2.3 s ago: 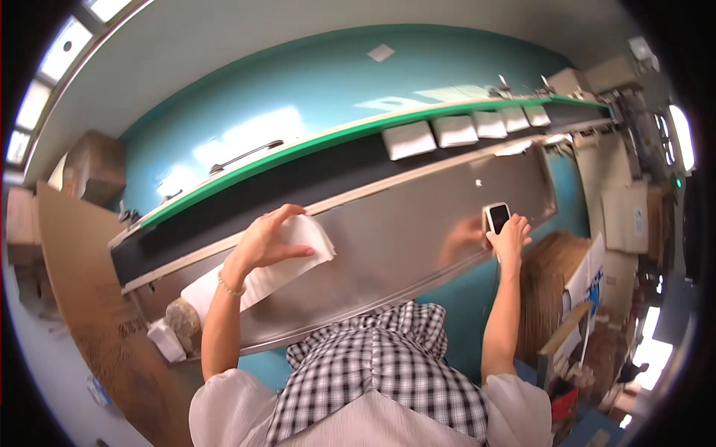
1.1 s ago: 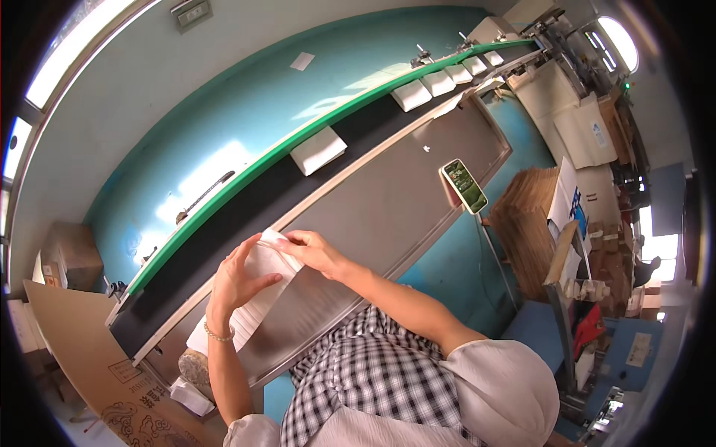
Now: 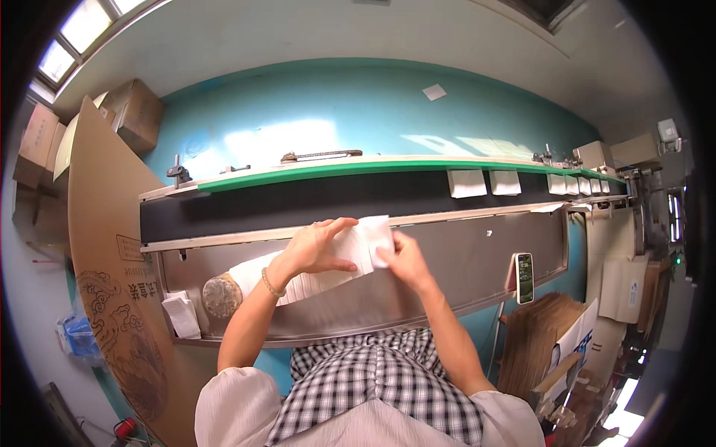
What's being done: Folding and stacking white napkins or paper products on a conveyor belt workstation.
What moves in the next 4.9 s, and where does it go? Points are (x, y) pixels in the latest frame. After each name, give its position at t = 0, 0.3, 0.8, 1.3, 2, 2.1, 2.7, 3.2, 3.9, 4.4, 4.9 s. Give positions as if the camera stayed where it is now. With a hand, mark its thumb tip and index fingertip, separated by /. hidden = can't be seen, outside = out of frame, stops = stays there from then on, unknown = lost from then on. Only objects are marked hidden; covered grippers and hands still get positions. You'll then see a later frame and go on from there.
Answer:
long row of white napkins: (300, 272) (302, 271) (298, 273) (291, 273) (290, 272) (282, 274) (281, 273) (281, 274) (278, 271) (273, 275) (266, 276)
small white napkin stack: (378, 239) (467, 195) (467, 195) (467, 195) (467, 195) (467, 195) (467, 195) (467, 195) (467, 195) (467, 195) hidden
small white napkin stack: hidden (350, 245) (417, 201) stops
small white napkin stack: hidden hidden (312, 254) (459, 238) stops
small white napkin stack: hidden hidden hidden hidden (299, 259) (313, 256) (473, 206) stops
small white napkin stack: hidden hidden hidden hidden hidden hidden (274, 269) (266, 273) (378, 220) stops
small white napkin stack: hidden hidden hidden hidden hidden hidden hidden hidden (267, 275) (276, 275) (336, 216)
left hand: (352, 268)/(353, 222) (348, 270)/(348, 224) (343, 273)/(341, 223) (337, 274)/(334, 227) (324, 276)/(322, 226) (321, 276)/(319, 229) (313, 275)/(310, 228) (312, 273)/(310, 227) (306, 279)/(304, 229) (301, 276)/(298, 233) (296, 277)/(293, 236)
right hand: (376, 238)/(375, 234) (360, 239)/(361, 232) (350, 244)/(355, 235) (354, 233)/(356, 228) (332, 246)/(337, 239) (342, 243)/(343, 241) (334, 243)/(334, 243) (328, 243)/(328, 245) (325, 247)/(324, 247) (328, 252)/(328, 247) (318, 248)/(317, 245)

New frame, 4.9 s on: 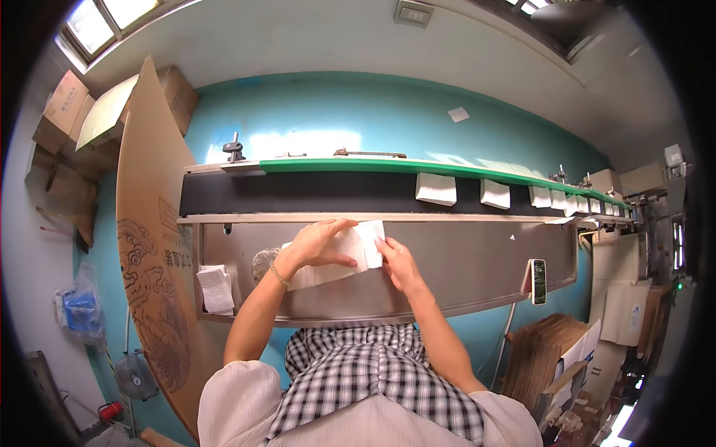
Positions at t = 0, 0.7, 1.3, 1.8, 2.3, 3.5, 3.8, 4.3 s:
long row of white napkins: (322, 260) (318, 259) (315, 257) (308, 256) (300, 258) (304, 257) (306, 254) (297, 257)
small white napkin stack: (371, 242) (419, 179) (419, 179) (419, 179) (419, 179) (419, 179) (419, 179) hidden
small white napkin stack: hidden (354, 231) (381, 176) stops
small white napkin stack: hidden hidden (349, 194) (494, 185) stops
small white napkin stack: hidden hidden hidden (325, 217) (461, 180) stops
small white napkin stack: hidden hidden hidden hidden (284, 237) (413, 174) stops
small white napkin stack: hidden hidden hidden hidden hidden (424, 188) (547, 197) (547, 197)
left hand: (355, 264)/(354, 225) (343, 263)/(341, 229) (331, 259)/(331, 225) (319, 263)/(320, 230) (307, 262)/(309, 229) (306, 262)/(307, 231) (305, 264)/(309, 226) (298, 266)/(302, 233)
right hand: (375, 239)/(371, 237) (369, 232)/(367, 232) (367, 209)/(364, 211) (349, 230)/(350, 229) (329, 247)/(331, 245) (427, 187)/(424, 191) (330, 238)/(338, 229) (347, 217)/(349, 216)

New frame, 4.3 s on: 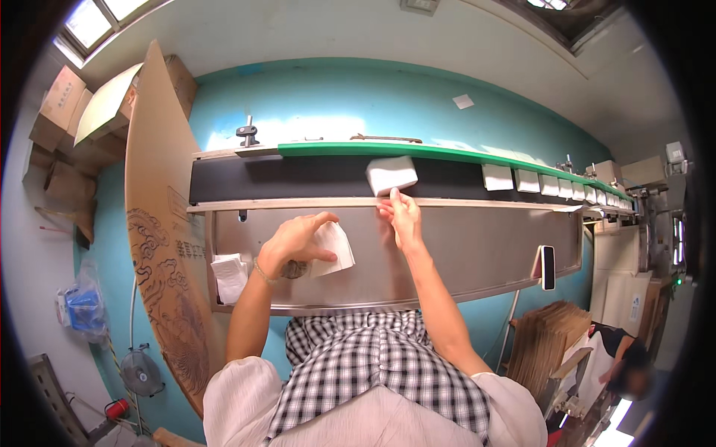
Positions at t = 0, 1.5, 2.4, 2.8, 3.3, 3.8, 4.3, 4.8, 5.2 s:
small white napkin stack: (392, 175) (548, 184) (548, 184) (548, 184) hidden hidden hidden hidden hidden
small white napkin stack: hidden (384, 187) (510, 175) (510, 175) (510, 175) hidden hidden hidden hidden
small white napkin stack: hidden (344, 265) (502, 195) (530, 178) hidden hidden hidden hidden hidden
small white napkin stack: hidden (332, 266) (334, 174) (360, 167) (394, 265) (394, 265) (394, 265) (394, 265) hidden
bunch of loose white napkins: (230, 277) (230, 277) (230, 277) (230, 277) (230, 277) (224, 253) (222, 290) (283, 414) (285, 419)
left hand: (332, 259)/(334, 222) (354, 281)/(324, 258) (328, 200)/(333, 175) (350, 182)/(343, 156) (427, 422)/(397, 414) outside (305, 402)/(273, 415) (293, 392)/(257, 387) (291, 401)/(260, 392)
right hand: (379, 204)/(380, 203) (382, 206)/(377, 205) (498, 201)/(498, 200) (528, 188)/(528, 189) (376, 227)/(373, 218) (229, 236)/(222, 221) (232, 278)/(223, 274) (299, 391)/(288, 406) (304, 396)/(299, 410)

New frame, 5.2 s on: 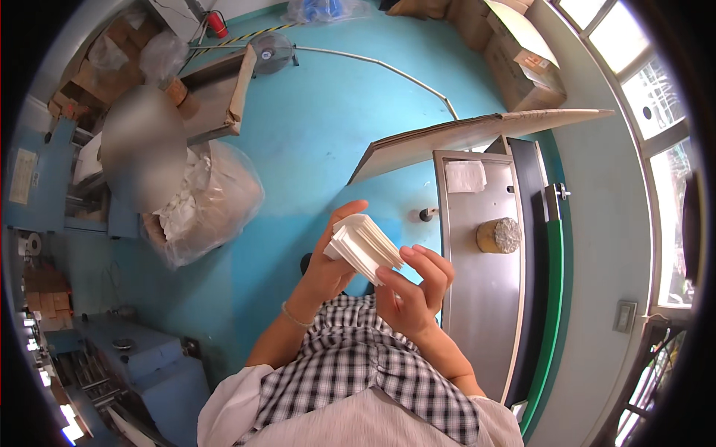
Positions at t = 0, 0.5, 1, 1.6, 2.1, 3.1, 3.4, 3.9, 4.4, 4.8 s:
bunch of loose white napkins: (365, 247) (359, 252) (363, 244) (374, 238) (378, 233) (500, 311) (531, 320) hidden hidden hidden
left hand: (358, 248)/(357, 203) (361, 258)/(359, 209) (363, 254)/(363, 207) (369, 246)/(367, 226) (368, 236)/(368, 220) (479, 309)/(500, 293) (494, 300)/(506, 287) (481, 242)/(477, 176) unknown
right hand: (383, 272)/(378, 269) (381, 277)/(372, 277) (378, 269)/(372, 272) (477, 184)/(486, 179) (476, 182)/(478, 179) (481, 317)/(496, 315) (521, 332)/(531, 334) (496, 277)/(506, 271) (188, 203)/(179, 201) (174, 100)/(159, 84)

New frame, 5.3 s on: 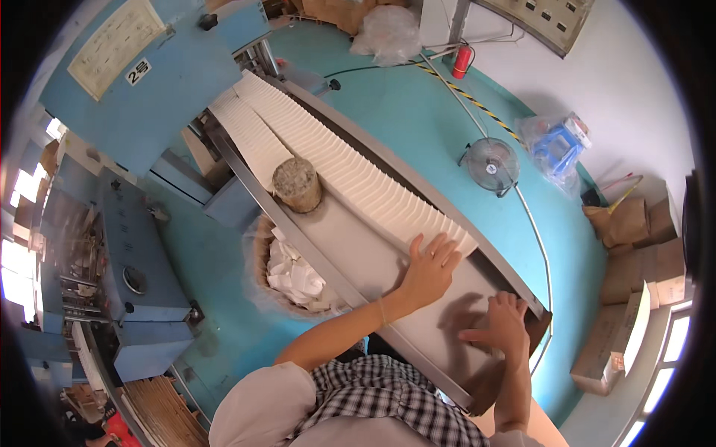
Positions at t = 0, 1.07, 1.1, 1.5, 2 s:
tape-wrapped cylindrical weight: (502, 330) (512, 361) stops
long row of white napkins: (386, 201) (422, 227) (428, 230) (439, 239) (435, 243)
left hand: (455, 272)/(464, 256) (369, 137)/(336, 137) (383, 143)/(349, 139) (381, 171)/(362, 160) (392, 200)/(385, 153)
right hand: (470, 334)/(496, 300) (476, 278)/(495, 273) (479, 283)/(502, 278) (475, 310)/(521, 308) (468, 313)/(510, 295)

